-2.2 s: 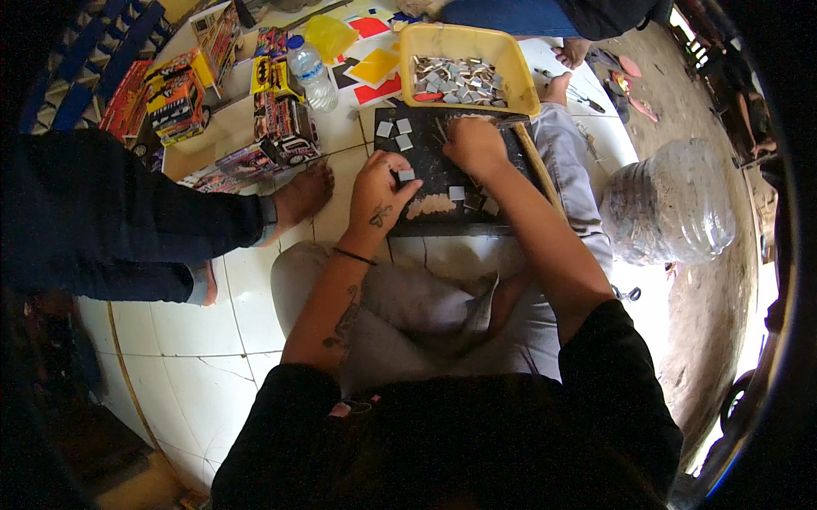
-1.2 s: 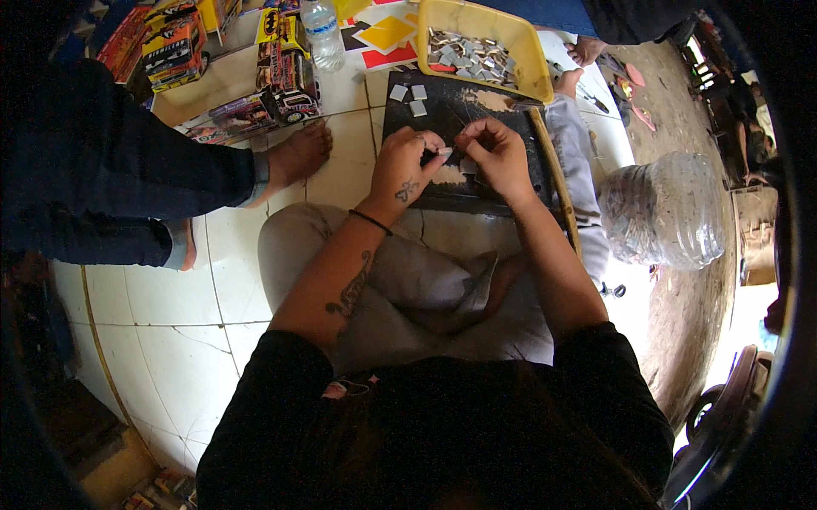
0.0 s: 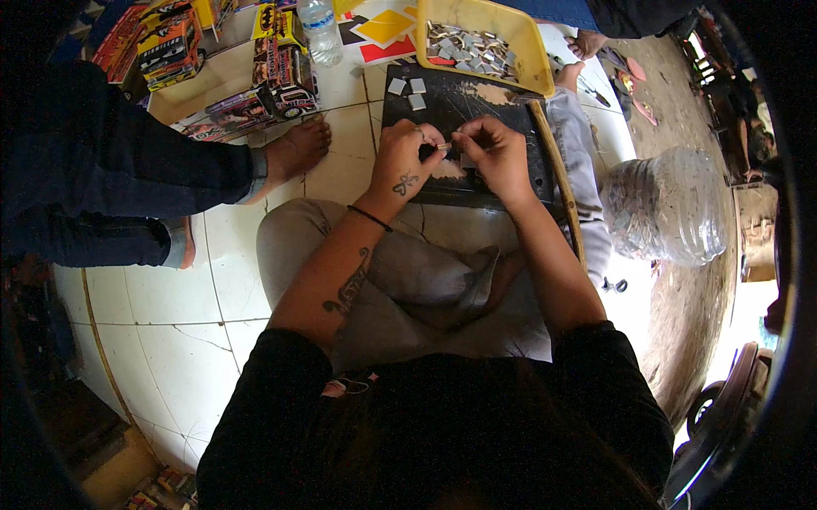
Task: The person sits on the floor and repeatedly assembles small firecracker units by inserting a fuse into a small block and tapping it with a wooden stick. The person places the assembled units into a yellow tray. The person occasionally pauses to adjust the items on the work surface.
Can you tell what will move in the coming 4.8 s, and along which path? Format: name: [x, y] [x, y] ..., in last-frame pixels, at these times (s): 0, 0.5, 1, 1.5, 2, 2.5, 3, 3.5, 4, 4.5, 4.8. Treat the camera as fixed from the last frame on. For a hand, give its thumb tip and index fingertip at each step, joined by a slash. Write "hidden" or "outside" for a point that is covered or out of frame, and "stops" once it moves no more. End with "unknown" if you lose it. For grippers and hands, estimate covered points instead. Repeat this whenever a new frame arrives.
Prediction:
wooden-handled hammer: [558, 167] [558, 167] [558, 167] [558, 167] [558, 167] [558, 167] [558, 167] [558, 166] [519, 197] [519, 189] [549, 164]
left hand: [441, 152]/[438, 145] [440, 151]/[433, 139] [442, 143]/[441, 131] [441, 152]/[436, 142] [440, 152]/[434, 141] [440, 153]/[434, 142] [445, 143]/[438, 137] [445, 141]/[441, 139] [444, 142]/[438, 141] [443, 140]/[439, 139] [442, 133]/[441, 126]
right hand: [458, 137]/[462, 136] [452, 138]/[455, 133] [471, 123]/[475, 125] [460, 136]/[462, 135] [454, 137]/[457, 137] [455, 138]/[457, 137] [449, 141]/[451, 135] [560, 211]/[572, 182] [548, 259]/[549, 221] [547, 253]/[548, 218] [550, 214]/[559, 184]

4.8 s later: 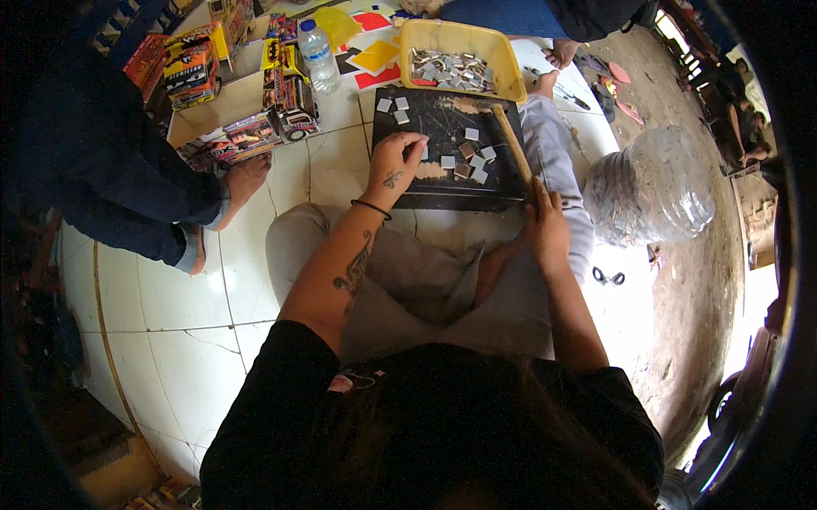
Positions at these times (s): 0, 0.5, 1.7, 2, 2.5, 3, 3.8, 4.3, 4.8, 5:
wooden-handled hammer: [520, 157] [526, 157] [526, 157] [526, 157] [526, 157] [508, 146] [486, 166] [521, 161] stops
small gray square block: [423, 153] hidden hidden [447, 164] hidden hidden hidden hidden [440, 220] [443, 216]
thin metal nail: hidden [462, 176] [472, 194] hidden hidden hidden hidden hidden [449, 193] [455, 194]
left hand: [425, 142]/[424, 137] [454, 184]/[450, 173] [460, 206]/[460, 198] [450, 169]/[446, 162] [429, 153]/[426, 150] [430, 151]/[425, 148] [429, 149]/[425, 147] [426, 150]/[425, 147] [443, 193]/[459, 209] [446, 193]/[454, 208]
right hand: [531, 207]/[536, 178] [467, 166]/[468, 162] [490, 180]/[478, 188] [466, 145]/[469, 146] [428, 142]/[431, 137] [527, 211]/[535, 187] [530, 244]/[527, 209] [534, 211]/[540, 183] [458, 179]/[454, 172] [462, 185]/[457, 185]

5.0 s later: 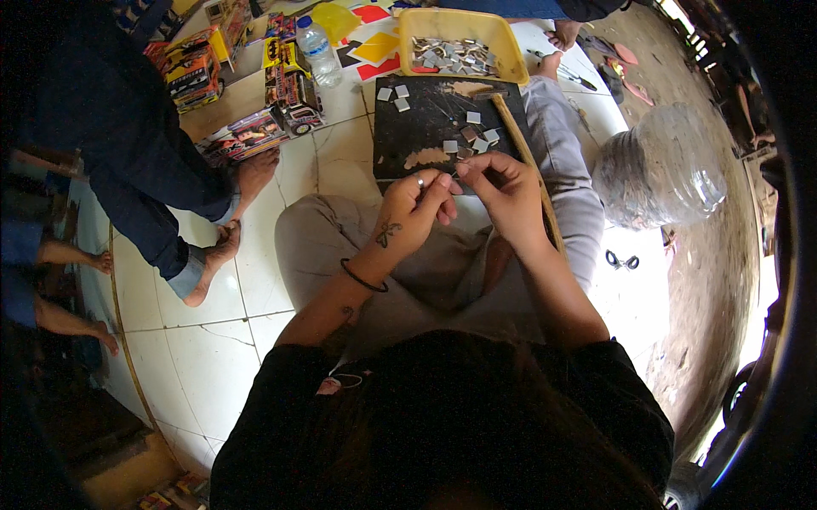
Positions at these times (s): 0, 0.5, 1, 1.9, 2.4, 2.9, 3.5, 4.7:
wooden-handled hammer: [525, 150] [525, 150] [525, 150] [525, 150] [525, 150] [525, 150] [525, 150] [513, 135]
small gray square block: [445, 200] [450, 191] [455, 182] [458, 178] [422, 156] [432, 146] [432, 148] hidden
thin metal nail: [456, 177] [467, 187] [472, 168] [474, 167] [456, 152] [441, 141] hidden hidden
left hand: [446, 176]/[456, 191] [453, 190]/[459, 212] [447, 179]/[451, 174] [449, 177]/[453, 169] [423, 164]/[423, 151] [433, 152]/[427, 142] [435, 155]/[432, 146] [436, 145]/[433, 144]
right hand: [462, 168]/[458, 168] [480, 175]/[470, 187] [484, 156]/[481, 155] [494, 155]/[492, 157] [518, 132]/[514, 130] [447, 133]/[450, 131] [441, 136]/[443, 134] [534, 195]/[540, 169]

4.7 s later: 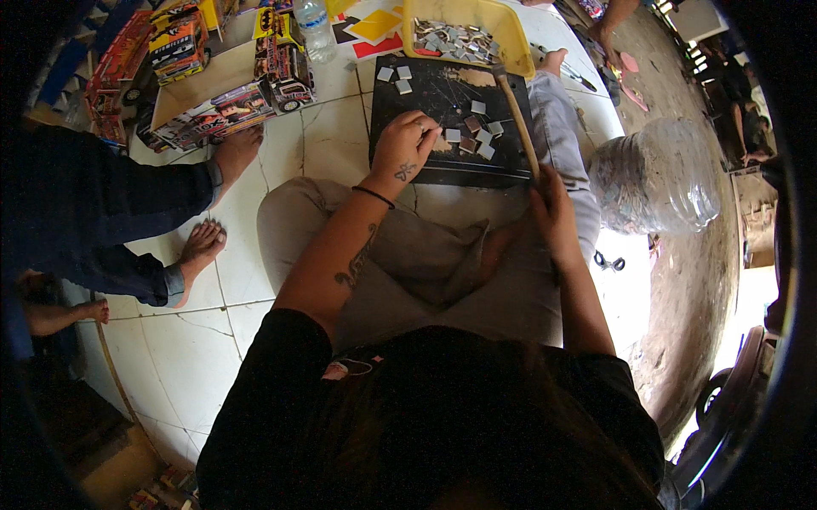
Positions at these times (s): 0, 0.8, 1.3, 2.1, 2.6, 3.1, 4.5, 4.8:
wooden-handled hammer: [525, 131] [505, 156] [502, 155] [539, 130] stops
small gray square block: [403, 71] [403, 71] [403, 71] [403, 71] hidden hidden [434, 130] [433, 121]
left hand: [437, 132]/[433, 131] [434, 133]/[430, 132] [434, 134]/[430, 133] [428, 120]/[421, 116] [405, 80]/[398, 63] [409, 94]/[406, 81] [435, 139]/[430, 129] [439, 132]/[432, 122]
right hand: [534, 192]/[542, 166] [528, 234]/[530, 196] [532, 235]/[534, 192] [542, 173]/[552, 146] [482, 119]/[484, 100] [458, 84]/[460, 89] [446, 124]/[449, 119] [443, 124]/[444, 117]

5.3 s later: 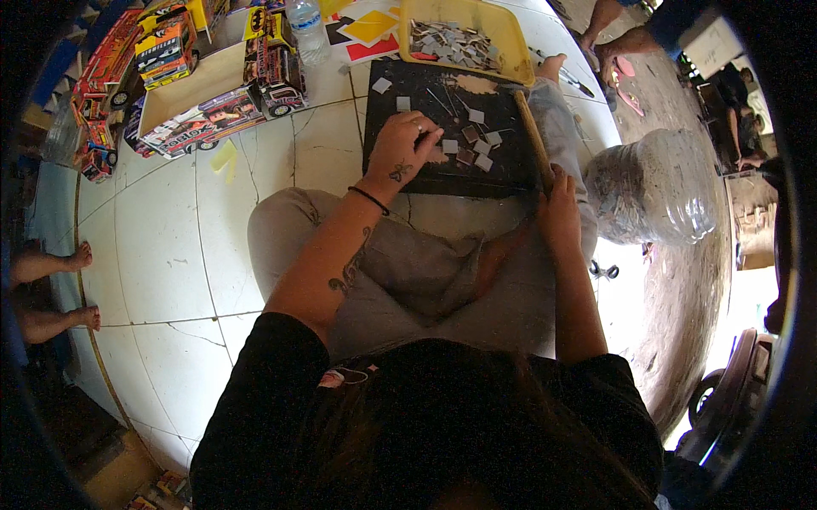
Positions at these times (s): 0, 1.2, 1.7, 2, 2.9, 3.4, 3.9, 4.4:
wooden-handled hammer: [539, 148] [500, 185] [550, 144] [534, 129] [524, 124] stops
small gray square block: [403, 103] [403, 103] [403, 103] [407, 107] [420, 118] [432, 134] [434, 135] [430, 130]
thin metal nail: hidden hidden hidden hidden [480, 73] [463, 97] [442, 126] [437, 126]
left hand: [441, 133]/[432, 133] [437, 134]/[429, 135] [437, 135]/[431, 132] [429, 101]/[420, 99] [430, 127]/[424, 119] [434, 141]/[432, 131] stops
right hand: [540, 192]/[554, 161] [525, 251]/[526, 209] [549, 202]/[558, 164] [530, 168]/[537, 139] [466, 87]/[473, 91] [477, 108]/[477, 104] [446, 125]/[449, 125] [441, 130]/[443, 125]

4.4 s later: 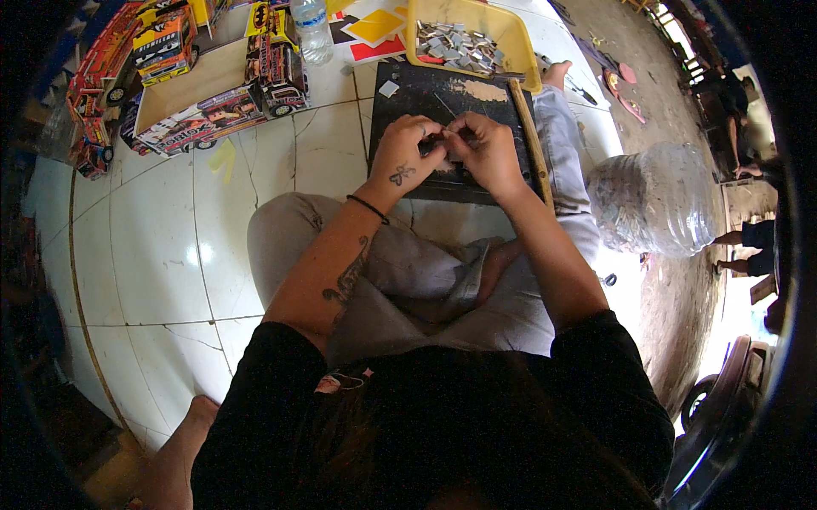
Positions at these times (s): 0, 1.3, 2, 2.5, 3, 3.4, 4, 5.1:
wooden-handled hammer: [536, 144] [527, 187] [524, 187] [542, 161] [538, 131] stops
small gray square block: [388, 88] [388, 88] [388, 88] [388, 88] [388, 88] [389, 88] [442, 136] [440, 138]
thin metal nail: [446, 105] [446, 105] [446, 105] [446, 105] [446, 105] [454, 111] [468, 122] [446, 131]
left hand: [445, 145]/[439, 135] [443, 139]/[438, 139] [443, 140]/[438, 139] [442, 138]/[437, 136] [437, 24]/[439, 28] [386, 93]/[388, 73] [437, 140]/[432, 130] [437, 145]/[432, 136]
right hand: [448, 137]/[451, 132] [542, 279]/[548, 240] [539, 274]/[548, 236] [549, 241]/[559, 206] [487, 151]/[495, 125] [434, 106]/[438, 105] [473, 124]/[475, 122] [451, 133]/[453, 131]

